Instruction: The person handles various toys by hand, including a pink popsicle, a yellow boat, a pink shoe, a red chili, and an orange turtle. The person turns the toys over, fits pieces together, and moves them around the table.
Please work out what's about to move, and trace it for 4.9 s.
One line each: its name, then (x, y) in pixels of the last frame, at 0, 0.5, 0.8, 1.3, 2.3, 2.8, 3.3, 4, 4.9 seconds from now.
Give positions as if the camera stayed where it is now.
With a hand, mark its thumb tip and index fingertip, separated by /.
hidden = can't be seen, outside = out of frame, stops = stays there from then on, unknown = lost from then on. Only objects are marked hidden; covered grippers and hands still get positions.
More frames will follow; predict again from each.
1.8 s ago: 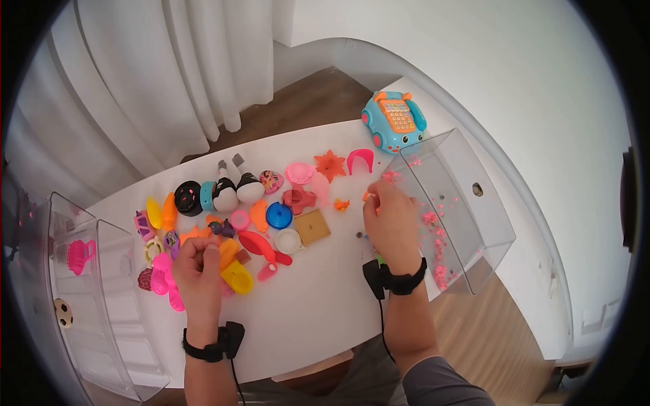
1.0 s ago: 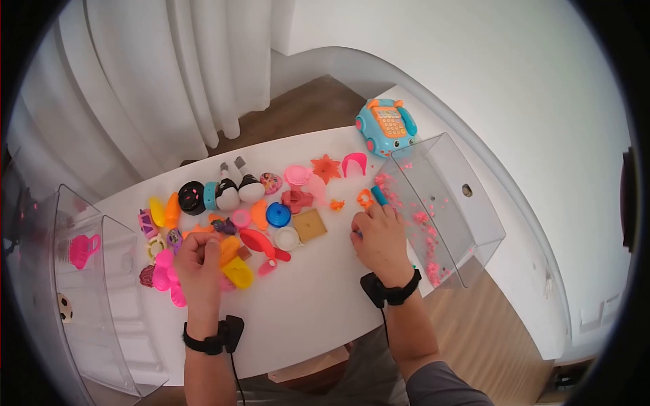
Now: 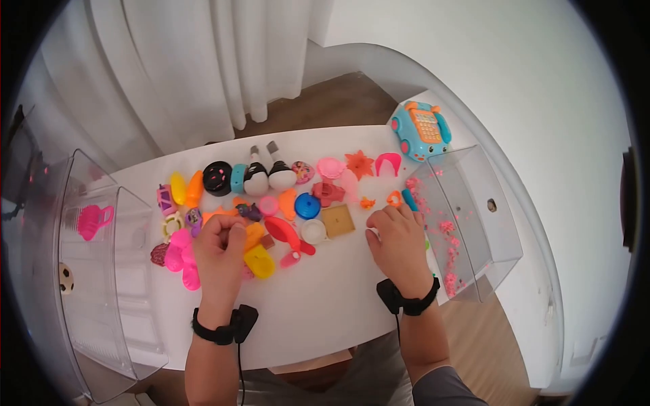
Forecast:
curved red toy sausage: (285, 229) (285, 230) (294, 218) (279, 244) (280, 228) (280, 239) (273, 240) (282, 239) (280, 236)
left hand: (238, 223)/(241, 224) (240, 225)/(242, 226) (252, 230)/(251, 228) (252, 222)/(251, 242) (247, 224)/(256, 245) (246, 225)/(255, 232) (237, 222)/(269, 233) (249, 232)/(279, 231) (247, 223)/(273, 221)
right hand: (369, 234)/(373, 229) (287, 240)/(299, 227) (297, 237)/(305, 225) (297, 239)/(302, 238) (311, 228)/(313, 231) (311, 230)/(314, 232) (307, 234)/(310, 231) (311, 234)/(314, 233) (301, 241)/(310, 251)

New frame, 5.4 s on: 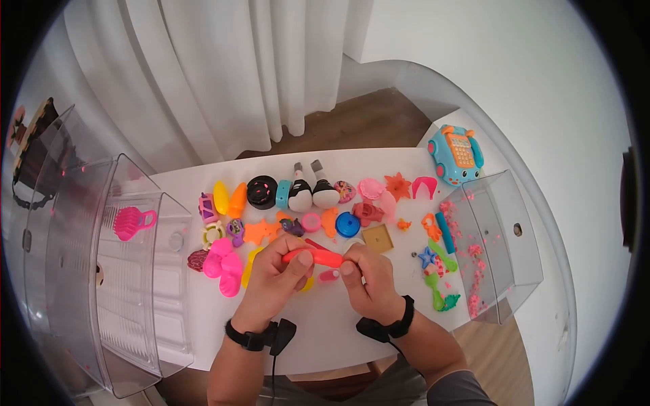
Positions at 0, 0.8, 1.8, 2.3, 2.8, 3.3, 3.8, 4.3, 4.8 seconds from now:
curved red toy sausage: (317, 257) (339, 235) (351, 230) (347, 233) (346, 241) (357, 251) (364, 253) (360, 245) (328, 241)
left hand: (308, 249)/(309, 256) (256, 231)/(259, 257) (245, 230)/(250, 255) (244, 230)/(249, 255) (244, 230)/(249, 255) stops
right hand: (340, 265)/(344, 265) (360, 243)/(366, 247) (370, 238)/(373, 239) (367, 242)/(370, 242) (368, 244)/(372, 246) (374, 250)/(380, 253) (379, 251)/(388, 255) (379, 249)/(385, 254) (350, 251)/(360, 256)

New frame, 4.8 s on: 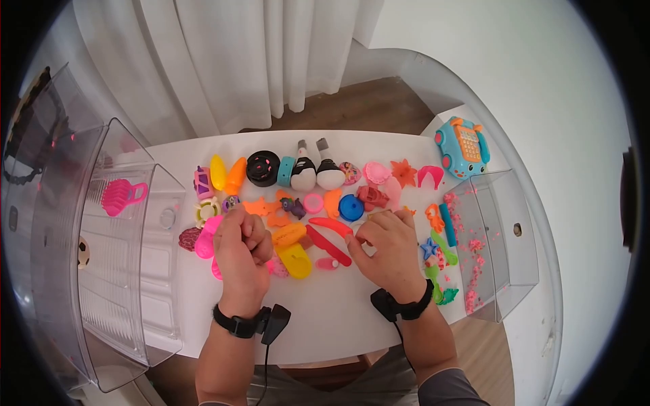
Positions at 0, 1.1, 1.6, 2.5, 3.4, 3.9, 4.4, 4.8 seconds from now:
small pink toy bottle: (327, 263) (326, 269) (330, 254) (330, 264) (336, 258) (333, 261) (342, 255) (339, 254)
left hand: (238, 205)/(242, 234) (244, 207)/(246, 235) (333, 251)/(328, 230) (344, 282)/(338, 254) (343, 275)/(339, 249) (343, 278)/(336, 253) (345, 259)/(341, 249) (340, 259)/(339, 258)
right hand: (355, 236)/(366, 242) (332, 274)/(334, 263) (341, 260)/(343, 244) (344, 259)/(351, 245) (349, 252)/(354, 245) (344, 261)/(352, 250) (350, 250)/(358, 244) (351, 247)/(355, 237)

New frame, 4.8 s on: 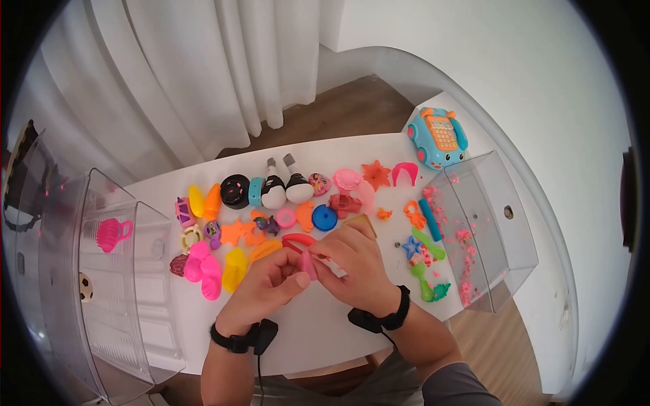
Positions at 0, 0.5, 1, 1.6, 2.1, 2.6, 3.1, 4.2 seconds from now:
small pink toy bottle: (308, 266) (280, 258) (295, 272) (295, 267) (294, 269) (293, 271) hidden (297, 259)
left hand: (306, 272)/(309, 270) (300, 268)/(286, 262) (314, 282)/(307, 275) (304, 268)/(310, 263) (284, 251)/(305, 260) (290, 255)/(302, 269) (306, 266)/(301, 283) (283, 247)/(297, 258)
right hand: (318, 259)/(317, 249) (334, 252)/(322, 234) (305, 288)/(291, 257) (303, 284)/(297, 250) (301, 285)/(298, 251) (302, 286)/(297, 250) (311, 274)/(310, 264) (304, 278)/(306, 271)

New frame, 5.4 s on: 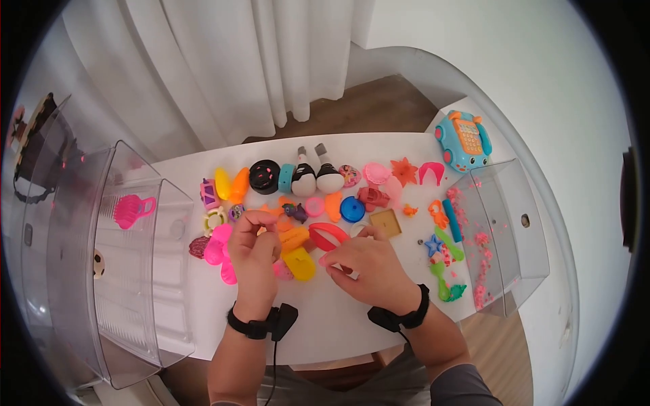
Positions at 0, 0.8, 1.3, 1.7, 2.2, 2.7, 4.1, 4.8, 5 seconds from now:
small round white cup: hidden hidden hidden (358, 235) (359, 235) (345, 241) (360, 234) stops
left hand: (274, 235)/(275, 222) (262, 235)/(263, 224) (262, 236)/(263, 226) (256, 233)/(260, 230) (259, 234)/(264, 232) (319, 243)/(323, 232) (266, 216)/(278, 236) (241, 214)/(256, 235) (240, 214)/(252, 236)
right hand: (334, 267)/(335, 266) (326, 274)/(323, 265) (331, 264)/(330, 255) (373, 235)/(371, 229) (366, 246)/(365, 238) (360, 243)/(362, 236) (378, 243)/(382, 242) (378, 233)/(380, 229) (372, 237)/(375, 232)

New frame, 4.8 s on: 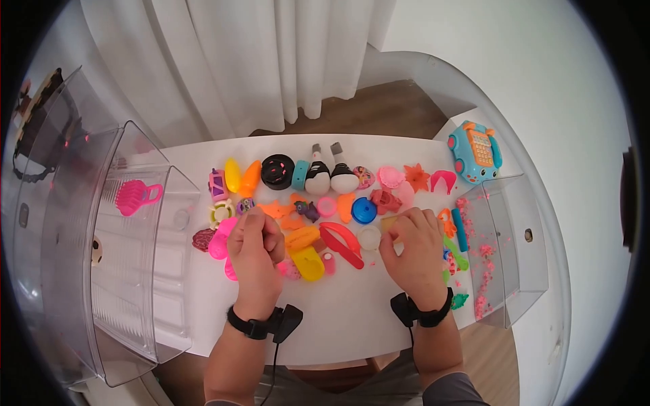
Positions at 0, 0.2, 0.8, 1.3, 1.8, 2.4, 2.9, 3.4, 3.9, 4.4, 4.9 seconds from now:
left hand: (255, 209)/(269, 232) (253, 209)/(265, 233) (250, 208)/(258, 231) (259, 212)/(269, 235) (206, 268)/(219, 289) (214, 253)/(223, 269) (220, 252)/(228, 269) (223, 254)/(229, 270) (221, 256)/(228, 274) (224, 255)/(233, 273) (237, 254)/(247, 266)
right hand: (391, 238)/(394, 234) (385, 241)/(389, 237) (371, 249)/(377, 243) (372, 236)/(379, 238) (419, 239)/(416, 250) (410, 244)/(407, 250) (405, 243)/(403, 247) (400, 248)/(402, 248) (393, 252)/(399, 250) (391, 254)/(397, 250) (396, 251)/(401, 247)

